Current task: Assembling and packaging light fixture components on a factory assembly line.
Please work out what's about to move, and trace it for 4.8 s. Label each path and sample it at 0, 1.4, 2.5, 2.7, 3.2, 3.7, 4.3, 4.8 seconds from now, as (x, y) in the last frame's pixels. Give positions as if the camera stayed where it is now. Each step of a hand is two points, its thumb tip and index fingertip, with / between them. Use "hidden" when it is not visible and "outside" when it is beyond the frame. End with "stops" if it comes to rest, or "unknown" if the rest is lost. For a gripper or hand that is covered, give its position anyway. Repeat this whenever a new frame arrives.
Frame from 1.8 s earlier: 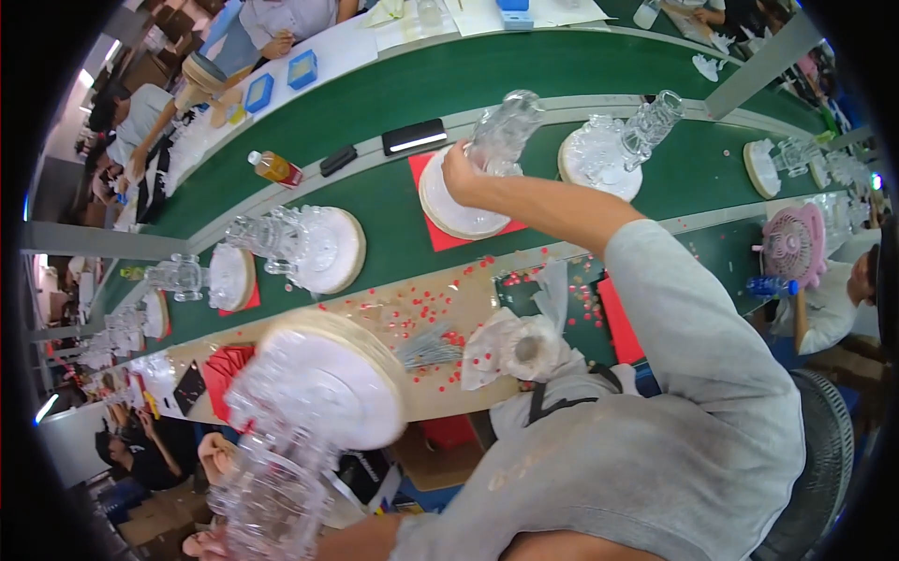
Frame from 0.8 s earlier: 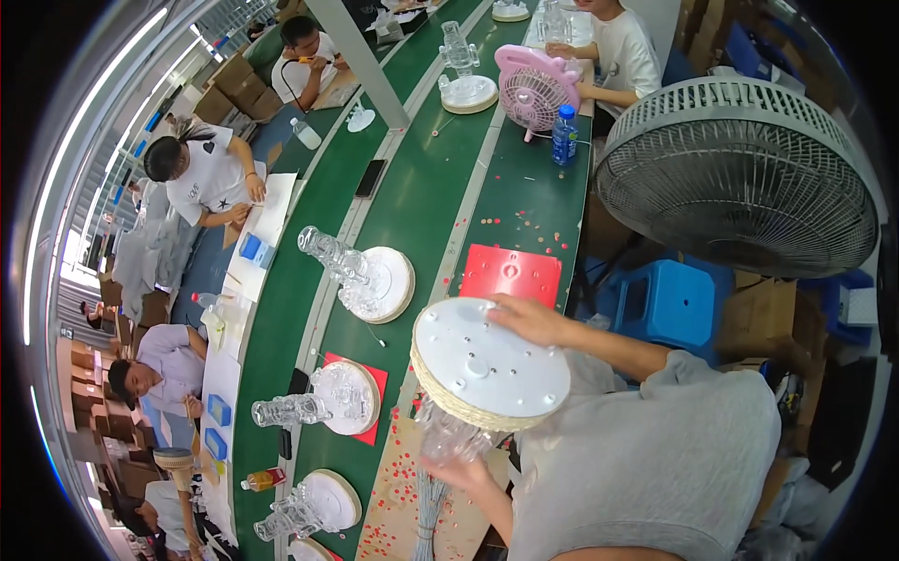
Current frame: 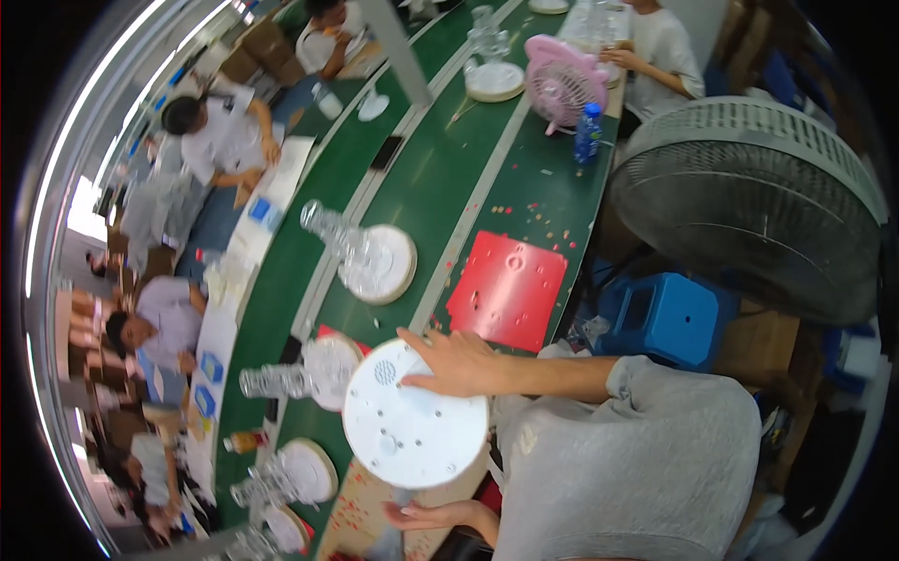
clear crystal lamp with round white base: (414, 414) (383, 419) (382, 426) (380, 427) (384, 421) (381, 420) hidden hidden
square red and brown punched card: (508, 289) (508, 289) (502, 278) (499, 278) (429, 192) (351, 347) (369, 410) (375, 411)
left hand: (402, 513)/(382, 508) (427, 487)/(411, 485) (399, 498)/(416, 488) (398, 498)/(416, 487) (402, 492)/(416, 486) (398, 488)/(421, 478) (391, 512)/(411, 468) (406, 497)/(414, 474)
right hand: (407, 383)/(404, 327) (464, 460)/(460, 456) (503, 327)/(497, 295) (512, 311)/(487, 289) (510, 196)/(500, 176) (424, 338)/(405, 335) (442, 445)/(407, 440) (443, 451)/(407, 448)

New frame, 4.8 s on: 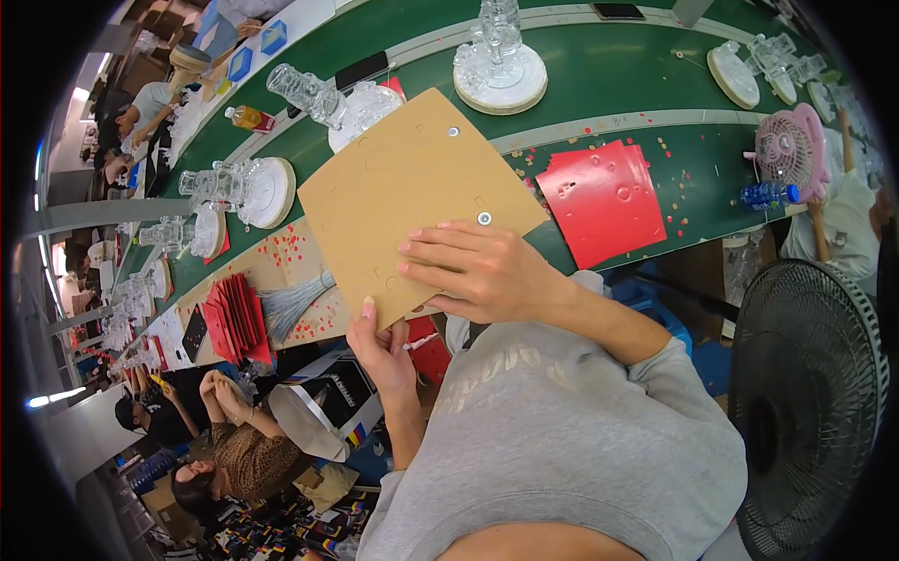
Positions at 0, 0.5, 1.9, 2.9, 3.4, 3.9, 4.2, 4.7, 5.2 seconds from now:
square red and brown punched card: (419, 203) (416, 215) (437, 219) (436, 229) (413, 219) (419, 217) (415, 214) (412, 223) (424, 206)
left hand: (353, 306)/(379, 286) (357, 243)/(304, 213) (407, 214)/(368, 163) (370, 205)/(328, 180) (400, 239)/(358, 173) (429, 224)/(363, 151) (420, 226)/(366, 159) (332, 207)/(322, 186) (422, 302)/(385, 209)
right hand: (436, 299)/(406, 267) (443, 314)/(416, 274) (481, 208)/(476, 134) (456, 228)/(438, 155) (445, 224)/(428, 155) (432, 198)/(428, 177) (473, 162)/(467, 125) (461, 191)/(458, 141) (497, 270)/(488, 210)

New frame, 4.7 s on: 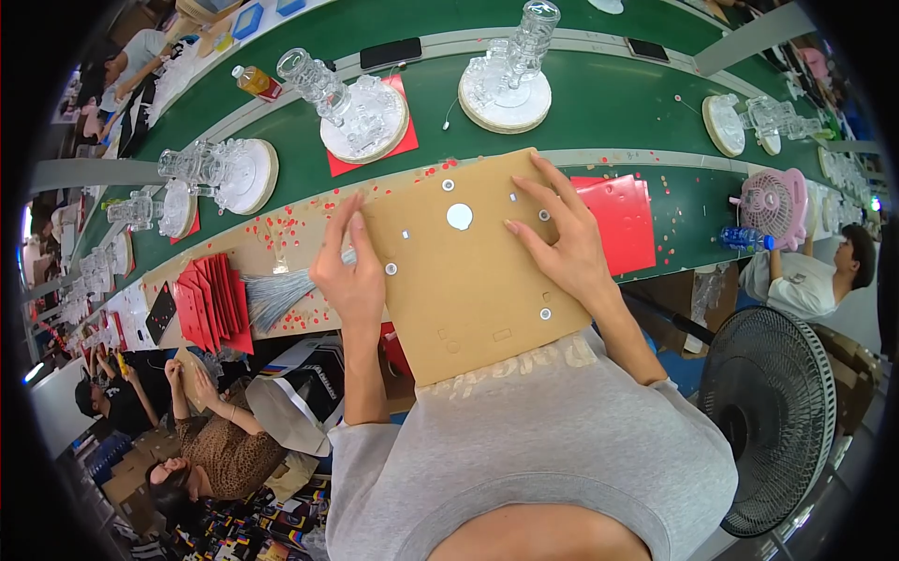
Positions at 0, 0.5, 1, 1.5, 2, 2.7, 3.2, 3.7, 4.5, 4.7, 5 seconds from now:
square red and brown punched card: (475, 266) (483, 247) (481, 242) (473, 237) (471, 225) (475, 222) (474, 222) (469, 222) (481, 222) stops
left hand: (368, 224)/(357, 198) (464, 335)/(441, 243) (445, 310)/(433, 236) (445, 323)/(445, 241) (406, 301)/(406, 283) (422, 300)/(425, 298) (441, 307)/(432, 261) (432, 302)/(429, 280) (480, 272)/(473, 202) (481, 280)/(470, 208) unknown
right hand: (512, 230)/(518, 180) (536, 309)/(535, 252) (543, 288)/(554, 263) (541, 279)/(543, 246) (538, 266)/(539, 234) (542, 262)/(544, 228) (541, 259)/(544, 228) (535, 259)/(538, 229) (544, 269)/(548, 247) (563, 263)/(571, 239) (596, 233)/(600, 212)

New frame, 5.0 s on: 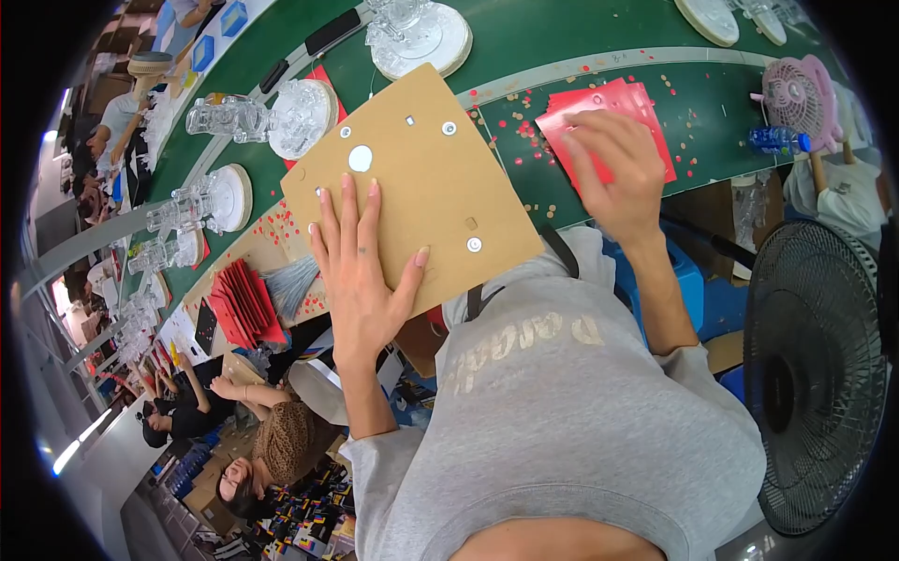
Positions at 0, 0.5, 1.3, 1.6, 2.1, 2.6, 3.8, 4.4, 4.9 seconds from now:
square red and brown punched card: (404, 196) (397, 198) (392, 236) (391, 248) (396, 234) (393, 228) (423, 192) (435, 194) (435, 195)
thin silver wire tie: hidden hidden hidden hidden hidden hidden (520, 164) (691, 120) (661, 119)
right hand: (561, 167)/(555, 139) (486, 239)/(472, 221) (393, 203)/(379, 191) (396, 213)/(391, 203) (391, 205)/(384, 201) (377, 203)/(374, 193) (495, 77)/(496, 75) (552, 176)/(519, 181) (556, 164)/(532, 164)

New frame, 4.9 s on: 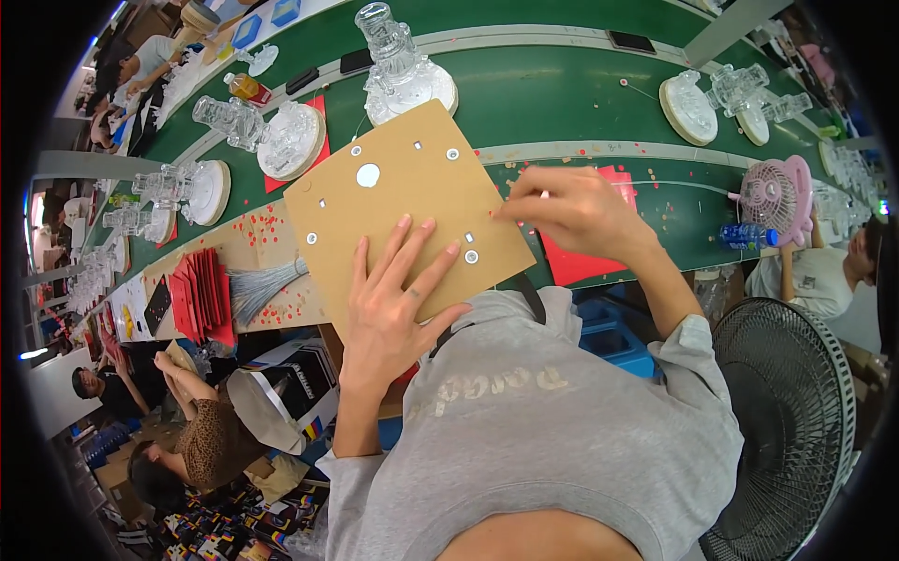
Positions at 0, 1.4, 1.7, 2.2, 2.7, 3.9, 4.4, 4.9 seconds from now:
square red and brown punched card: (407, 222) (405, 220) (405, 217) (412, 219) (417, 211) (433, 209) (442, 224) (450, 224)
thin silver wire tie: (632, 184) (616, 192) (610, 198) (606, 199) (603, 199) (581, 208) (552, 234) (555, 225)
left hand: (460, 309)/(457, 248) (464, 307)/(465, 249) (461, 306)/(464, 248) (464, 307)/(465, 255) (465, 300)/(464, 250) (382, 267)/(377, 274) (374, 286)/(330, 231) (409, 295)/(369, 222)
right hand: (527, 215)/(506, 209) (515, 251)/(492, 231) (520, 248)/(494, 227) (531, 242)/(510, 224) (527, 241)/(504, 220) (496, 289)/(470, 212) (452, 281)/(424, 273) (460, 290)/(428, 281)

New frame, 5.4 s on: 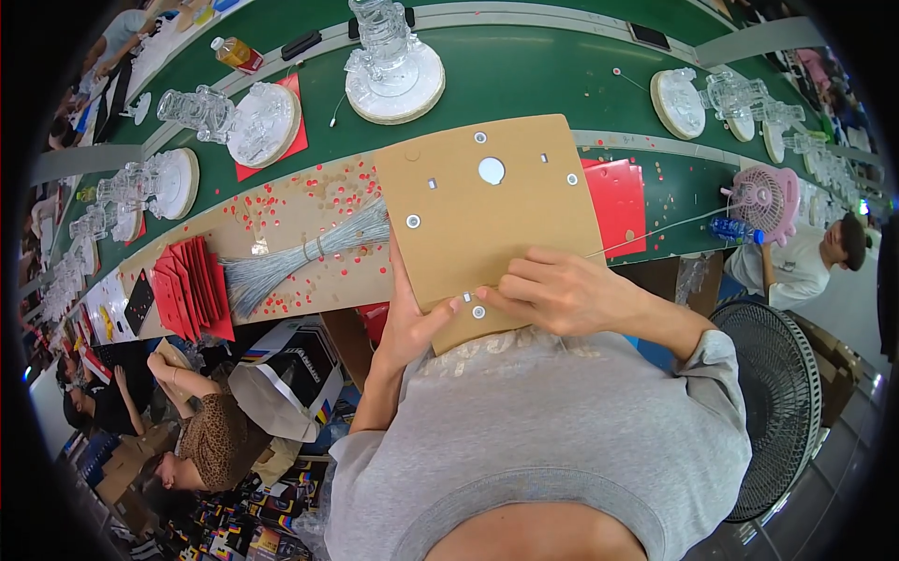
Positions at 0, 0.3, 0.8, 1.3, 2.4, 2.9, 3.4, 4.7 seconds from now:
thin silver wire tie: (607, 250) (605, 252) (608, 253) (605, 257) (593, 266) (592, 262) (595, 268) (582, 275)
left hand: (453, 303)/(400, 220) (453, 305)/(400, 224) (452, 318)/(401, 224) (454, 321)/(402, 228) (440, 303)/(441, 306) (428, 291)/(423, 299) (432, 241)/(378, 174) (514, 268)/(530, 206)
right hand: (520, 308)/(482, 284) (510, 319)/(476, 294) (525, 313)/(494, 292) (531, 311)/(506, 291) (501, 307)/(485, 297) (492, 317)/(473, 300) (483, 320)/(464, 303) (585, 190)/(562, 184)

